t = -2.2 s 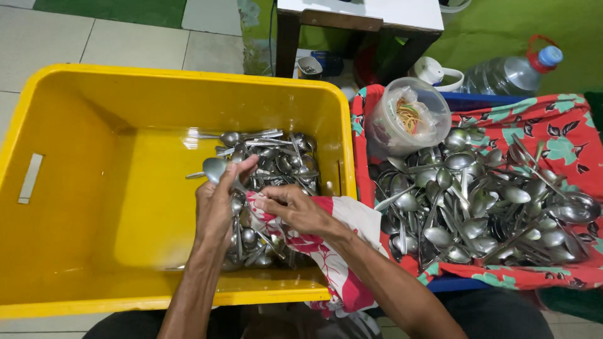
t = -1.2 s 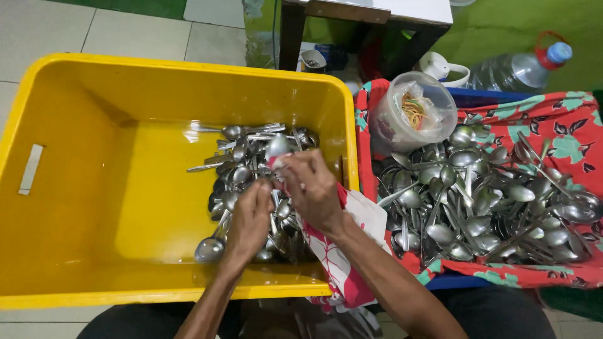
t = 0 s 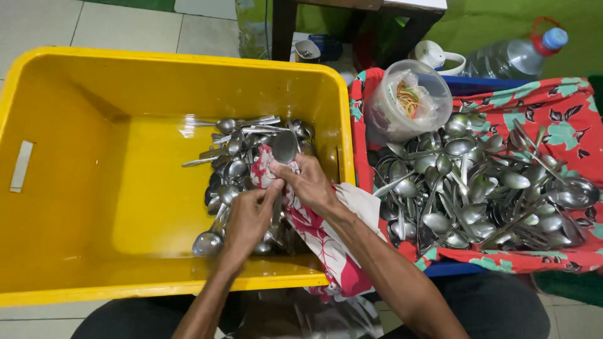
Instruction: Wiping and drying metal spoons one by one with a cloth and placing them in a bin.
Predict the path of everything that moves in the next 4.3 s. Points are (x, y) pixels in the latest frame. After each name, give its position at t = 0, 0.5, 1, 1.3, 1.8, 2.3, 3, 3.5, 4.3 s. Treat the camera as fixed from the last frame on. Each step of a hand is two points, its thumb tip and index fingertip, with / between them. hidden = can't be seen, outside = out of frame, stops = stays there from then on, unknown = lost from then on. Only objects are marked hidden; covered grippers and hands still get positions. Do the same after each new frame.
red and white floral cloth: (325, 231) (336, 206) (328, 231) (327, 220) (343, 245) (351, 165) (332, 196) (337, 195) (337, 202)
metal spoon: (280, 181) (245, 168) (487, 98) hidden hidden hidden hidden hidden hidden
left hand: (278, 187)/(272, 219) (220, 137)/(236, 138) (347, 73)/(344, 52) (293, 201)/(287, 182) (346, 231)/(332, 203) (362, 274)/(344, 251) (276, 204)/(259, 208) (281, 203)/(264, 208) (242, 178)/(242, 168)
right hand: (271, 170)/(271, 172) (258, 192)/(247, 172) (269, 182)/(263, 172) (310, 173)/(312, 183) (369, 244)/(366, 213) (365, 75)/(366, 72) (318, 99)/(320, 100) stops

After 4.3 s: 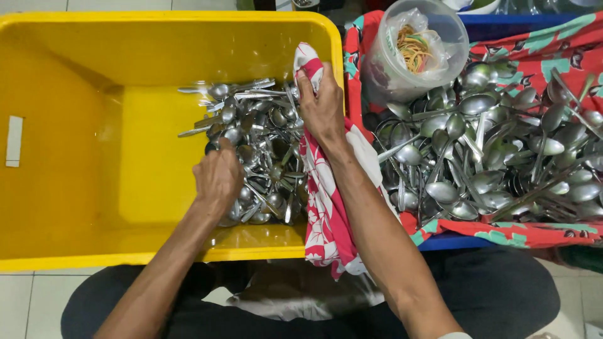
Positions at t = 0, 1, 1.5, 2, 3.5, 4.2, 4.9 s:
red and white floral cloth: (327, 188) (333, 208) (329, 208) (320, 208) (331, 193) (299, 206) (333, 198)
metal spoon: hidden (232, 161) (231, 156) (221, 152) (221, 161) (230, 121) (247, 109)
left hand: (227, 161)/(227, 150) (212, 174)/(225, 188) (215, 175)/(227, 187) (213, 175)/(228, 184) (215, 174)/(235, 184) (212, 170)/(236, 172) (226, 163)/(249, 168)
right hand: (301, 72)/(307, 76) (259, 125)/(255, 118) (264, 123)/(262, 115) (286, 102)/(285, 86) (240, 149)/(230, 135) (259, 127)/(272, 125) (381, 153)/(396, 124)

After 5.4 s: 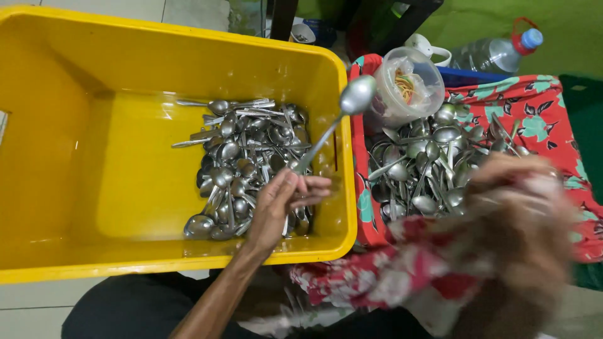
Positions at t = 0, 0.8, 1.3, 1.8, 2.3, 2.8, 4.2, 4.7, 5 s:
red and white floral cloth: (405, 268) (361, 224) (362, 227) (344, 217) (345, 218) (348, 231) (354, 243) (351, 232) (341, 215)
metal spoon: (327, 135) (315, 139) (318, 140) (345, 168) (349, 161) (351, 161) (211, 151) (297, 172) (292, 177)
left hand: (291, 175)/(306, 193) (295, 189)/(306, 201) (300, 191)/(314, 207) (319, 209)/(326, 225) (326, 200)/(332, 185) (347, 220)/(335, 240) (223, 153)/(253, 157) (293, 200)/(296, 218) (280, 194)/(296, 203)
right hand: (448, 226)/(472, 220) (404, 190)/(396, 201) (388, 199)/(380, 197) (353, 182)/(350, 178) (347, 176)/(338, 166) (350, 175)/(334, 170) (316, 225)/(306, 226) (301, 175)/(305, 168) (330, 139)/(338, 131)

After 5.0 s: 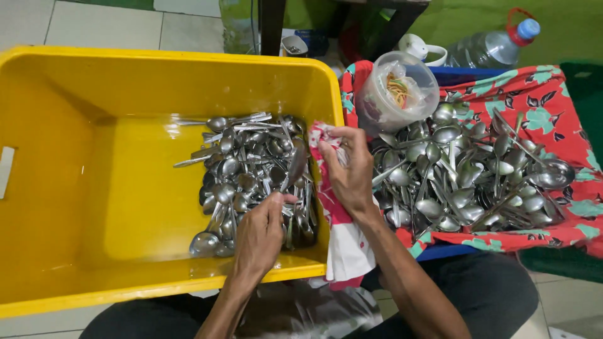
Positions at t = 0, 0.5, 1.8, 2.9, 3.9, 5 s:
red and white floral cloth: (339, 217) (345, 226) (343, 232) (329, 241) (422, 282) (333, 306)
metal spoon: (288, 182) (280, 184) (262, 200) (206, 189) hidden hidden
left hand: (277, 200)/(295, 207) (277, 202)/(291, 206) (248, 162)/(271, 154) (141, 136)/(178, 145) outside outside/(404, 281)
right hand: (323, 141)/(330, 132) (290, 165)/(289, 166) (274, 193)/(282, 204) (256, 259)/(248, 250) (559, 232)/(542, 224) (539, 201)/(522, 199)

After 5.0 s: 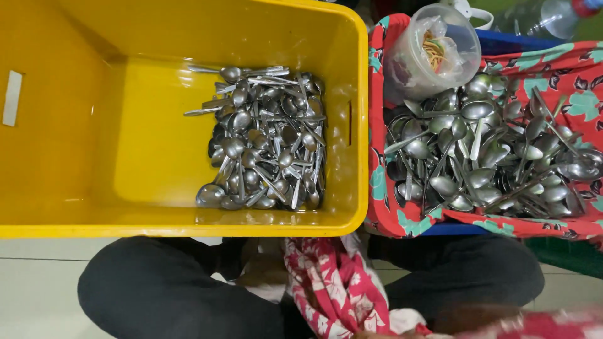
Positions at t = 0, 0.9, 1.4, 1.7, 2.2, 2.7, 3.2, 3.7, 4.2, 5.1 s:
red and white floral cloth: (344, 292) (346, 179) (352, 180) (349, 184) (352, 196) (343, 218) (340, 223) (340, 208) (343, 219) (342, 209)
metal spoon: hidden hidden hidden (221, 141) (209, 127) (262, 151) (264, 152) (259, 147) (270, 153) (282, 153)
left hand: outside/(424, 278) (273, 197)/(276, 196) (242, 159)/(272, 136) (191, 156)/(193, 135) (203, 148)/(215, 152) (251, 168)/(262, 185) (254, 170)/(265, 187) (247, 167)/(264, 176) (256, 170)/(266, 180) (261, 172)/(269, 181)
right hand: (596, 211)/(573, 206) (345, 78)/(347, 76) (345, 83)/(347, 82) (342, 85)/(344, 91) (358, 86)/(347, 90) (281, 129)/(284, 127) (277, 139)/(278, 132) (320, 111)/(322, 89) (291, 129)/(284, 110) (314, 106)/(303, 117)

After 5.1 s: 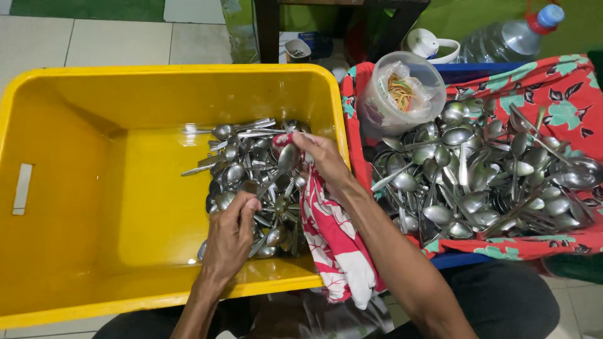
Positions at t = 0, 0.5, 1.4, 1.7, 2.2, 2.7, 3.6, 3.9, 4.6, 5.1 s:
red and white floral cloth: (332, 231) (337, 240) (338, 250) (313, 219) (320, 236) (334, 244) (320, 237) (320, 238) (316, 242) (325, 239)
metal spoon: (269, 183) (255, 188) (252, 155) (241, 148) (280, 162) (257, 188) (294, 129) (262, 149) (233, 178) (257, 182)
left hand: (250, 204)/(259, 211) (238, 205)/(239, 212) (236, 191)/(254, 207) (229, 187)/(253, 197) (282, 201)/(285, 226) (258, 178)/(271, 182) (312, 213)/(306, 239) (275, 188)/(270, 177) (230, 183)/(252, 182) (249, 196)/(267, 192)
right hand: (293, 136)/(285, 148) (279, 167)/(271, 149) (252, 186)/(248, 184) (296, 153)/(287, 157) (284, 163)/(278, 153) (258, 196)/(265, 205) (301, 139)/(289, 155) (291, 157)/(275, 168) (280, 160)/(279, 147) (298, 153)/(297, 145)

